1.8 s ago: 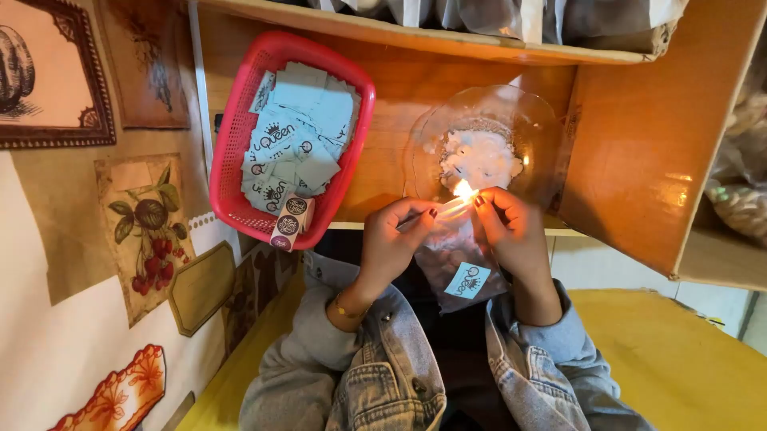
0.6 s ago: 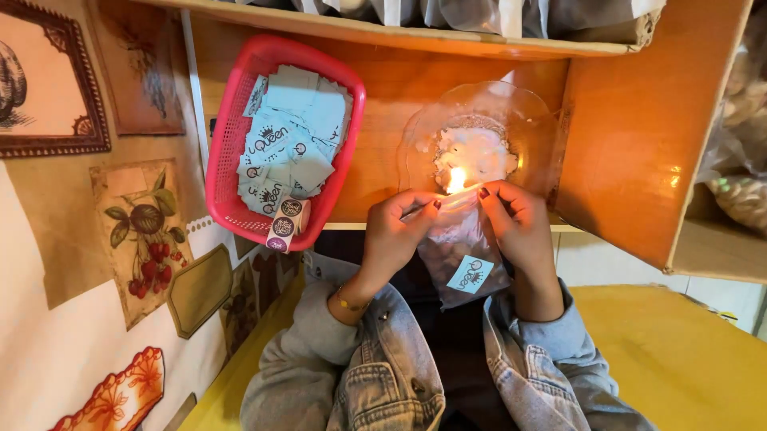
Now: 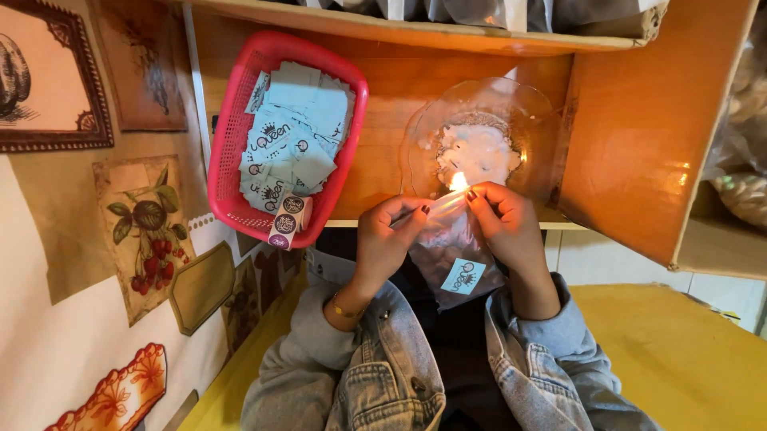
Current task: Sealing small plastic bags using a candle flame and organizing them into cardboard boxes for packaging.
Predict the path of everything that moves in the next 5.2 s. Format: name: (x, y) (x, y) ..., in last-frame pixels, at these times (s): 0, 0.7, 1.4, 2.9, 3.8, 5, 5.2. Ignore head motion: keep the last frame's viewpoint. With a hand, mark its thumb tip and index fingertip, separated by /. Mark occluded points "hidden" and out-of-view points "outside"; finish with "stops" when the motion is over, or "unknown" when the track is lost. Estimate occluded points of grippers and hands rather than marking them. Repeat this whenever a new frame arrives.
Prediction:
small filled clear plastic bag with blue Queen label: (457, 253) (460, 251) (469, 243) (454, 281) (462, 348) (458, 287) (462, 269)
left hand: (424, 210)/(430, 205) (432, 208)/(435, 203) (446, 196)/(445, 192) (444, 284)/(447, 285) (450, 346)/(446, 356) (451, 285)/(445, 284) (458, 252)/(454, 249)
right hand: (472, 191)/(471, 218) (483, 194)/(473, 208) (496, 189)/(486, 201) (494, 262)/(492, 245) (481, 355)/(547, 292) (479, 268)/(508, 239) (482, 247)/(495, 203)

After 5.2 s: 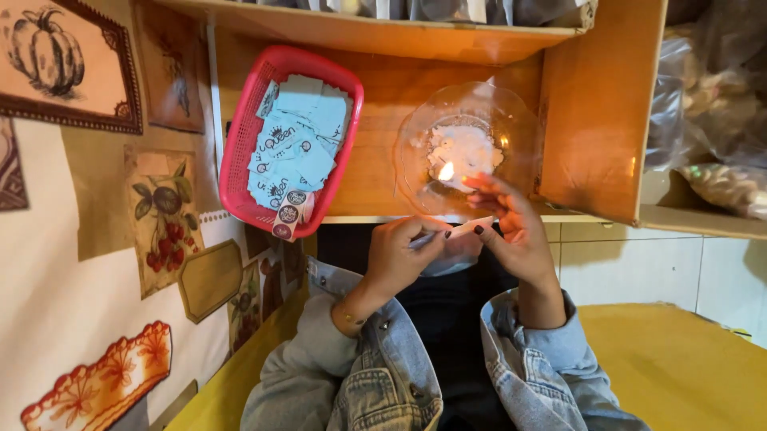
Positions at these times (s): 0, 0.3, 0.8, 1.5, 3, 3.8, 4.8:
small filled clear plastic bag with blue Queen label: (454, 247) (450, 227) (433, 222) (439, 225) (439, 222) (447, 237) (436, 231)
left hand: (449, 231)/(445, 228) (436, 203)/(438, 198) (408, 191)/(414, 175) (413, 188)/(401, 178) (426, 210)/(424, 197) (438, 232)/(436, 227) (401, 190)/(404, 188)
right hand: (472, 225)/(480, 185) (470, 198)/(463, 206) (467, 185)/(460, 195) (474, 180)/(464, 189) (465, 195)/(459, 204) (455, 243)/(458, 210) (471, 188)/(468, 196)

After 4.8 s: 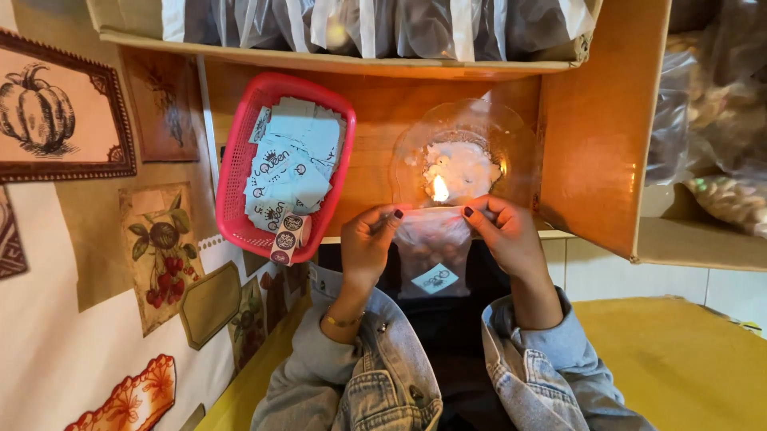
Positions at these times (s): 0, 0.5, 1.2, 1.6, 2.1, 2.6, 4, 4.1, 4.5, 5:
small filled clear plastic bag with blue Queen label: (433, 251) (438, 244) (436, 242) (431, 242) (443, 242) (435, 241) (445, 277) (445, 288) (441, 325) (449, 325)
left hand: (397, 211)/(399, 209) (405, 198)/(409, 192) (395, 192)/(407, 181) (388, 194)/(400, 182) (404, 191)/(418, 180) (395, 192)/(409, 181) (428, 274)/(427, 271) (429, 284)/(428, 283) (424, 325)/(429, 331) (430, 329)/(436, 333)
right hand: (467, 207)/(464, 215) (470, 199)/(465, 206) (472, 199)/(465, 204) (468, 199)/(462, 206) (481, 199)/(475, 200) (472, 198)/(465, 202) (466, 270)/(471, 267) (468, 277)/(470, 279) (465, 320)/(466, 315) (459, 325)/(473, 302)

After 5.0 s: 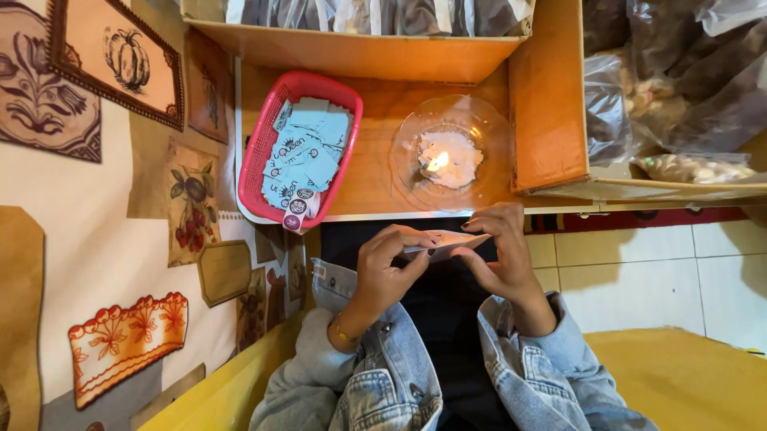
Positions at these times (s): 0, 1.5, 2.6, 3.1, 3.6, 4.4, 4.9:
small filled clear plastic bag with blue Queen label: (446, 244) (440, 228) (430, 206) (438, 207) (434, 204) (437, 203) (431, 200)
left hand: (430, 246)/(435, 243) (438, 228)/(438, 225) (403, 169)/(408, 170) (419, 169)/(421, 168) (410, 164)/(413, 166) (415, 164)/(418, 167) (407, 165)/(410, 167)
right hand: (455, 250)/(466, 226) (449, 229)/(456, 228) (455, 177)/(450, 182) (470, 177)/(464, 181) (459, 174)/(455, 179) (466, 170)/(459, 175) (460, 164)/(453, 171)

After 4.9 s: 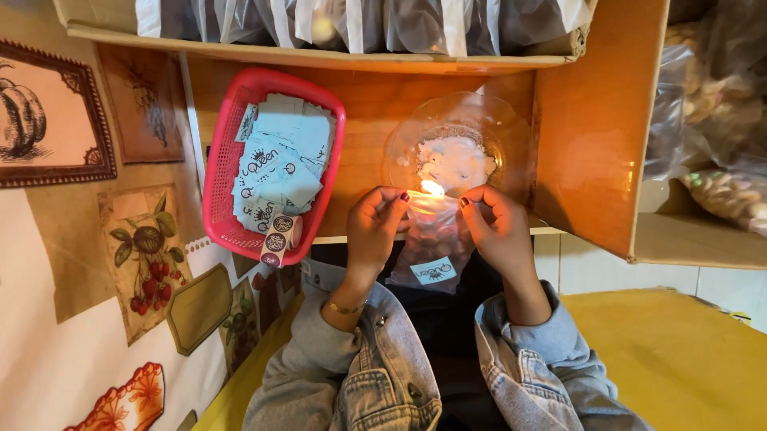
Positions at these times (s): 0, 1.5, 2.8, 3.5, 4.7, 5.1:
left hand: (404, 196)/(407, 195) (402, 198)/(406, 196) (421, 200)/(398, 198) (428, 203)/(398, 202) stops
right hand: (468, 201)/(459, 210) (469, 205)/(462, 213) (480, 219)/(475, 234) (483, 223)/(480, 233) (482, 217)/(476, 234) (486, 222)/(480, 235)

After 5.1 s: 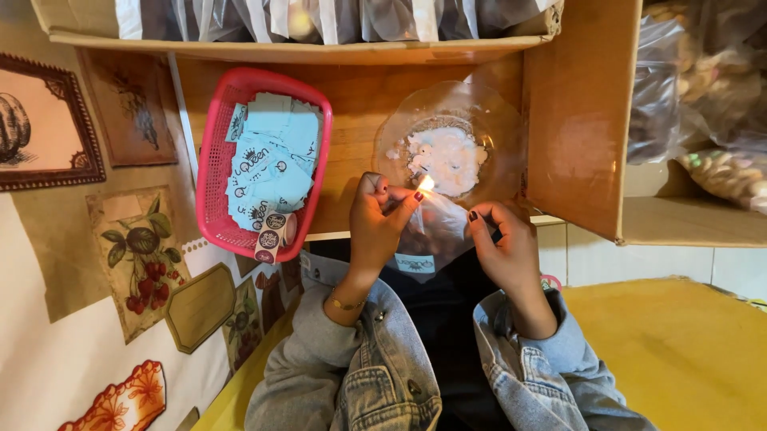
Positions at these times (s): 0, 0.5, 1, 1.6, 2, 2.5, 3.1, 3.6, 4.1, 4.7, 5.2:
small filled clear plastic bag with blue Queen label: (430, 232) (436, 234) (419, 227) (418, 226) (422, 230) (413, 228) (410, 241) (422, 291) (403, 325) (411, 335) (421, 346)
left hand: (416, 193)/(385, 195) (423, 198)/(393, 199) (400, 192)/(373, 196) (399, 184)/(368, 190) (403, 188)/(374, 193) (388, 187)/(358, 196) (380, 213)/(378, 208) (394, 296)/(374, 267) (406, 322)/(385, 319) (413, 334)/(392, 339) (405, 342)/(383, 351)
right hand: (476, 213)/(471, 226) (479, 219)/(476, 233) (462, 207)/(462, 219) (461, 201)/(458, 212) (465, 199)/(463, 214) (455, 199)/(452, 207) (446, 218)/(444, 222) (458, 286)/(455, 286) (431, 336)/(434, 323) (413, 349)/(427, 327) (420, 354)/(442, 316)

